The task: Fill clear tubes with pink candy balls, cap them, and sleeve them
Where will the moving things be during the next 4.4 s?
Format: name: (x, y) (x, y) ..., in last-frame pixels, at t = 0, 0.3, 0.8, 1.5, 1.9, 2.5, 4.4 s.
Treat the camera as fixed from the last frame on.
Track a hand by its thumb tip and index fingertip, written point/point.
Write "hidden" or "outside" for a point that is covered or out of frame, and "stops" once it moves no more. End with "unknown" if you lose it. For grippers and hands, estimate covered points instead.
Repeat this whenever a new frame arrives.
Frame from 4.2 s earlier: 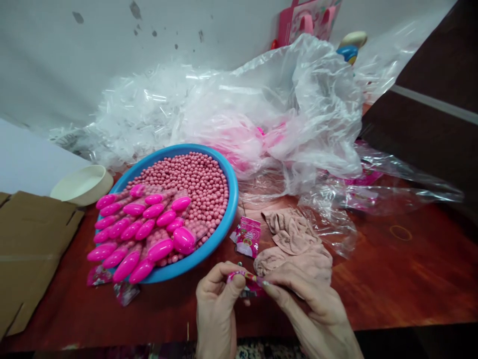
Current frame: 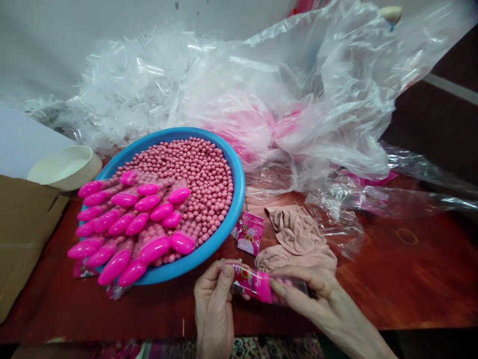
pink printed sleeve: (249, 282) (248, 282) (238, 263) (243, 266) (247, 266) (248, 258) (288, 259)
candy tube with pink cap: (279, 289) (279, 292) (273, 290) (268, 287) (269, 293) (262, 285) (296, 288)
left hand: (233, 263)/(238, 266) (239, 266)/(233, 255) (251, 267)/(234, 248) (257, 273)/(265, 266) (259, 280)/(265, 282) (253, 270)/(266, 268) (272, 287)/(274, 263)
right hand: (276, 286)/(269, 279) (277, 285)/(269, 277) (271, 292)/(267, 279) (272, 296)/(264, 284) (272, 301)/(264, 286) (272, 287)/(257, 283) unknown

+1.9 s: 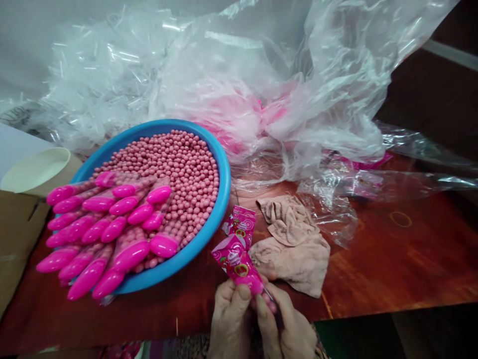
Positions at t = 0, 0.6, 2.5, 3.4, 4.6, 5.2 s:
pink printed sleeve: (236, 263) (236, 255) (278, 253) (262, 236) (263, 229) (259, 242)
candy tube with pink cap: (258, 289) (251, 281) (286, 282) (286, 264) (283, 259) (275, 273)
left hand: (247, 277)/(255, 278) (241, 268)/(254, 264) (260, 284)/(264, 258) (272, 239)/(270, 247) (269, 244)/(277, 242) (268, 252)/(279, 245)
right hand: (261, 298)/(254, 282) (261, 284)/(247, 279) unknown

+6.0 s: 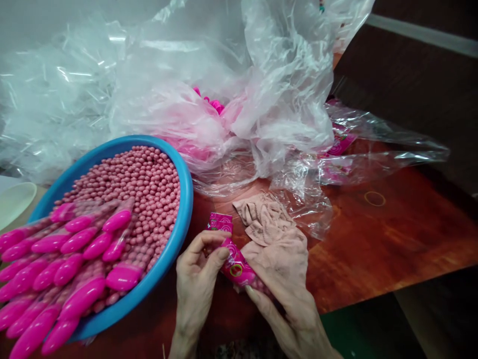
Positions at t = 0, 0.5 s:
left hand: (225, 244)/(225, 244) (222, 247)/(225, 262)

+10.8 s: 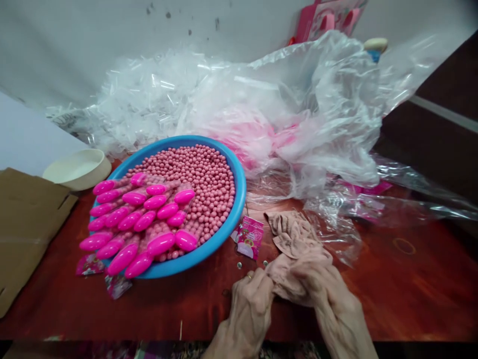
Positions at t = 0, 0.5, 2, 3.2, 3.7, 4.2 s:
beige cloth: (297, 254) (297, 243) stops
pink printed sleeve: (249, 236) (249, 231) (260, 274) (117, 266) (127, 229) (156, 210)
candy tube with pink cap: (187, 193) (187, 193) (187, 193) (183, 191) (174, 176) (200, 215)
left hand: (268, 280)/(285, 295) (231, 271)/(234, 268) (254, 256)/(245, 269) (70, 261)/(97, 253) (106, 215)/(104, 219) (139, 198)/(133, 200)
right hand: (295, 271)/(284, 271) (263, 244)/(264, 237) (271, 279)/(270, 265) (188, 193)/(176, 196) (180, 176)/(170, 186) (201, 216)/(178, 211)

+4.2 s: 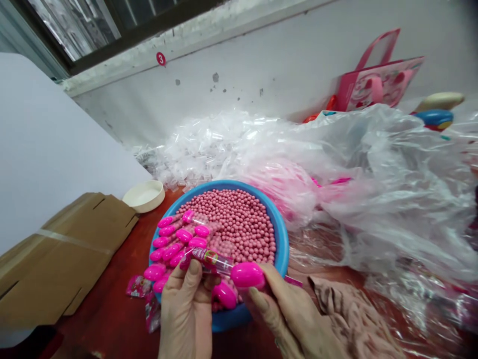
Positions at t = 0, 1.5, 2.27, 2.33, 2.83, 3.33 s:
pink printed sleeve: (209, 262) (243, 263) (251, 263) (252, 263) (262, 274) (267, 278)
candy tube with pink cap: (252, 285) (285, 295) (296, 318) (297, 320) (309, 337) (316, 341)
left hand: (202, 253)/(195, 252) (251, 267)/(244, 271) (258, 268)/(254, 266) (260, 269)/(255, 267) (268, 278)/(264, 280) (273, 284)/(266, 289)
right hand: (255, 290)/(234, 277) (292, 302)/(287, 280) unknown

